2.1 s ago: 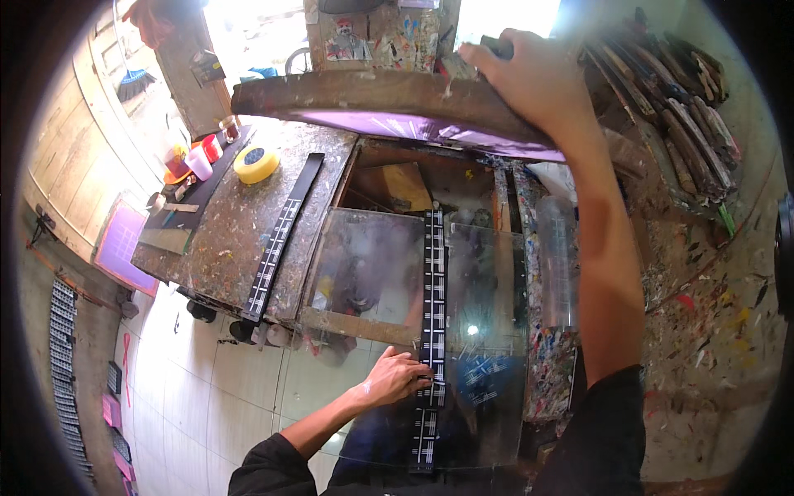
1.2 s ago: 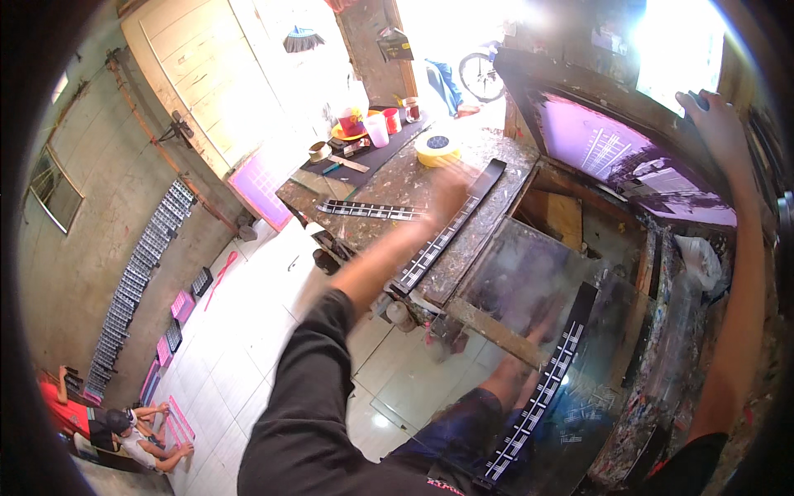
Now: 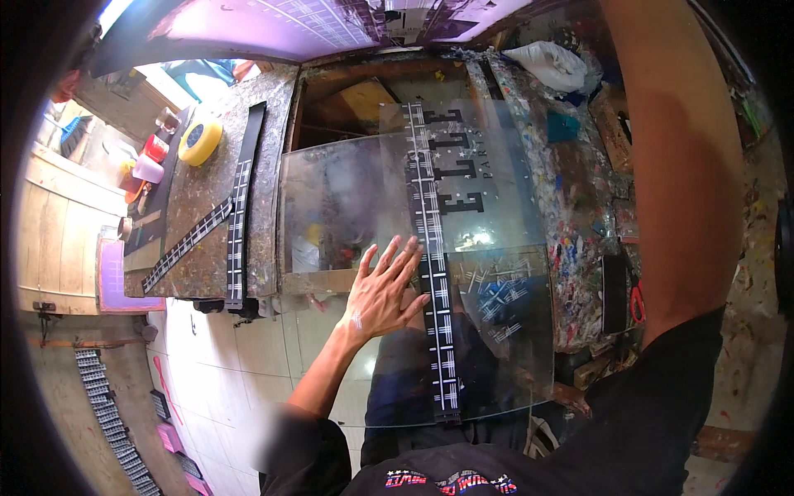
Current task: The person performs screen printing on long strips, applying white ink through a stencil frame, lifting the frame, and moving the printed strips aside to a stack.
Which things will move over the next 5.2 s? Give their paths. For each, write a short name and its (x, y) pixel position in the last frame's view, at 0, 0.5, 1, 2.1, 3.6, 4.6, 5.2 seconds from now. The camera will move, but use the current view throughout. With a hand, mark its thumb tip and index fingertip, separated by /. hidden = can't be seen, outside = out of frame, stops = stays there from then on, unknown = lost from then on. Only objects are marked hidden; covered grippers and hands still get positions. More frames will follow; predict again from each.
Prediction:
wooden screen printing frame with purple mesh: hidden hidden (350, 20) (390, 168) (384, 164) (339, 6) (362, 2)
small squeegee: hidden hidden hidden (428, 219) (417, 253) hidden hidden
black strip with white plaid print: (437, 291) (437, 289) (439, 285) (440, 342) (440, 342) (234, 216) (169, 265)
left hand: (426, 297)/(418, 247) (427, 306)/(420, 255) (428, 308)/(422, 254) (338, 280)/(344, 291) (320, 288)/(320, 293) (159, 226)/(151, 211) (425, 291)/(414, 243)

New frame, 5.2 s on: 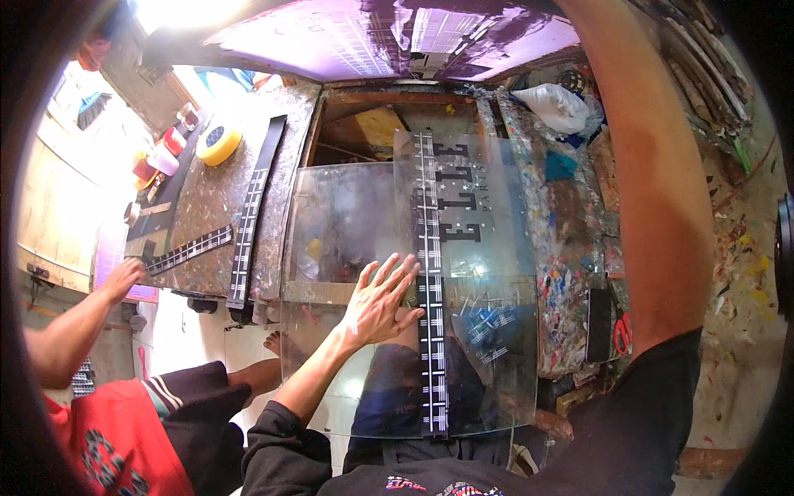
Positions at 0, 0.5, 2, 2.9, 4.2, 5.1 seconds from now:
wooden screen printing frame with purple mesh: (397, 40) (399, 40) (390, 197) (386, 194) (386, 73) (386, 34)
small squeegee: hidden hidden (433, 227) (432, 267) outside outside
black strip with white plaid print: (432, 310) (432, 304) (433, 352) (433, 352) (429, 297) (193, 232)
left hand: (420, 310)/(414, 264) (419, 309)/(416, 265) (357, 308)/(347, 311) (355, 305)/(361, 322) (422, 342)/(425, 323) (323, 183)/(323, 166)
right hand: outside outside (435, 227)/(438, 220) (437, 267)/(439, 254) outside outside

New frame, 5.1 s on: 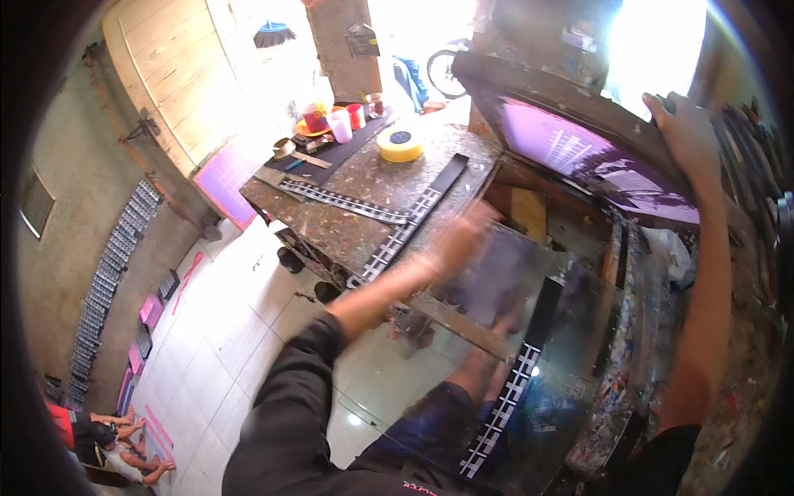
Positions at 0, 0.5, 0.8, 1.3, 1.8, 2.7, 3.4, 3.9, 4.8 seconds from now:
wooden screen printing frame with purple mesh: (583, 146) (583, 164) (594, 166) (594, 162) (591, 162) (544, 270) (536, 273) (532, 274) (595, 163)
small squeegee: (666, 105) hidden hidden hidden hidden (554, 314) (548, 296) (536, 324) hidden
black strip with white plaid print: (517, 378) (517, 378) (517, 376) (517, 371) (519, 369) (502, 404) (502, 404) (502, 404) (528, 359)
left hand: (483, 231)/(488, 219) (531, 378)/(536, 343) (497, 377)/(513, 341) (497, 374)/(516, 339) (498, 377)/(517, 339) (471, 321)/(461, 323) (466, 344)/(457, 361) (463, 345)/(453, 360) (501, 397)/(505, 386)
right hand: (657, 103)/(658, 100) (627, 107)/(634, 116) (632, 76)/(631, 61) (632, 78)/(636, 73) (624, 79)/(633, 79) (545, 321)/(560, 308) (553, 304)/(552, 297) (546, 332)/(541, 321) (644, 109)/(659, 113)

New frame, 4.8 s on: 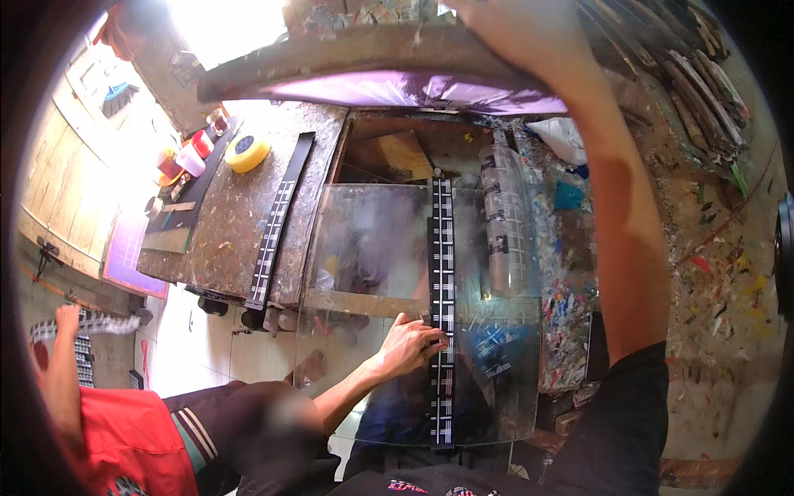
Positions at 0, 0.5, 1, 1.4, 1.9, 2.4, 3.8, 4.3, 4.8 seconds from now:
wooden screen printing frame with purple mesh: (416, 81) (420, 70) (434, 75) (426, 81) (435, 80) (432, 75) (410, 216) (418, 215) (415, 223)
small squeegee: hidden hidden hidden hidden hidden hidden (448, 198) (441, 233) (443, 312)
black strip with white plaid print: (443, 312) (351, 274) (238, 232) (238, 232) (238, 232) hidden hidden hidden hidden
black strip with white plaid print: hidden (448, 328) (448, 328) (442, 326) (444, 320) (435, 347) stops
left hand: (443, 354)/(442, 341) (317, 297)/(315, 285) (317, 272)/(316, 250) (431, 329)/(432, 285) (431, 324)/(430, 281) (469, 301)/(439, 251) (372, 317)/(363, 325) stops
right hand: outside outside outside outside outside outside (453, 205)/(452, 193) (445, 243)/(445, 235) (454, 314)/(440, 303)

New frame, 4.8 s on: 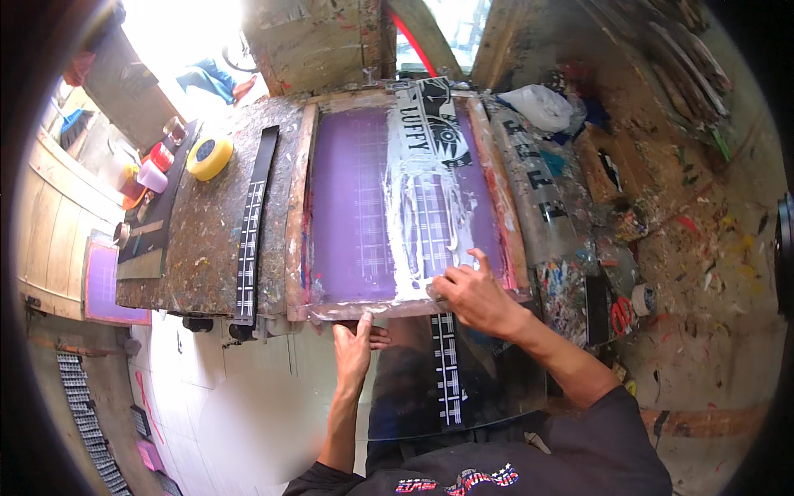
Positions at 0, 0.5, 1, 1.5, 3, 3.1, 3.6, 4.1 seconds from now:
wooden screen printing frame with purple mesh: (399, 205) (415, 161) (399, 52) (401, 46) (377, 49) (382, 46) stops
small squeegee: (442, 295) (474, 149) outside outside outside outside stops
black strip with white plaid print: (445, 353) (445, 353) (423, 244) (186, 247) stops
left hand: (366, 313)/(359, 322) (378, 270)/(345, 238) (379, 289)/(382, 281) (128, 266)/(105, 267) (258, 243)/(231, 234) (258, 242)/(232, 234) (246, 247)/(220, 233) (244, 242)/(225, 242)
right hand: (453, 295)/(437, 286) (442, 142)/(483, 138) outside outside outside outside outside outside

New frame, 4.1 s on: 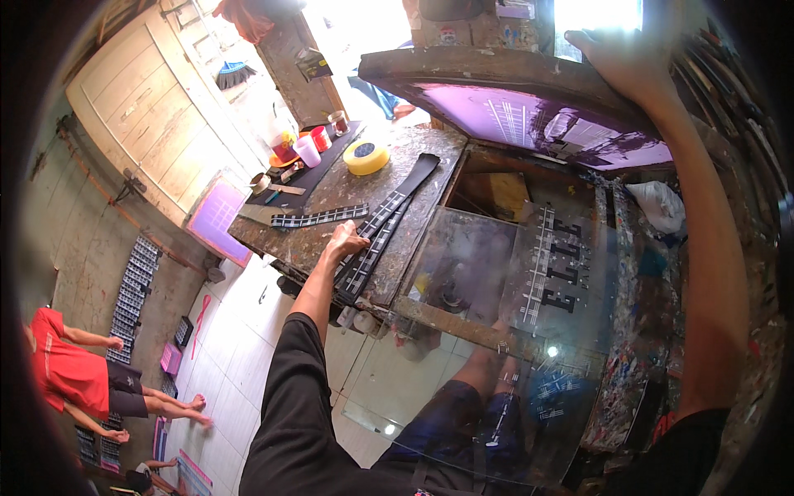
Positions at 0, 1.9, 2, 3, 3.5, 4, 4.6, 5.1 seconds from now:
wooden screen printing frame with purple mesh: (533, 119) (553, 137) (550, 139) (551, 137) (545, 125) (546, 135) stops
bunch of half-printed black strips: (381, 218) (475, 345) (473, 345) (507, 352) (509, 352) (505, 361) (518, 354) (519, 354)
left hand: (369, 241)/(353, 234) (498, 264)/(481, 236) (493, 256)/(481, 230) (502, 373)/(480, 334) (523, 291)/(532, 272) (512, 316)/(505, 284) (518, 375)/(497, 335) (517, 375)/(494, 334)
right hand: (572, 38)/(595, 29) (575, 53)/(572, 45) (573, 48)/(571, 41) (550, 20)/(560, 21) (555, 25)/(564, 29) (564, 37)/(564, 40) (564, 31)/(566, 33) (563, 30)/(565, 33)

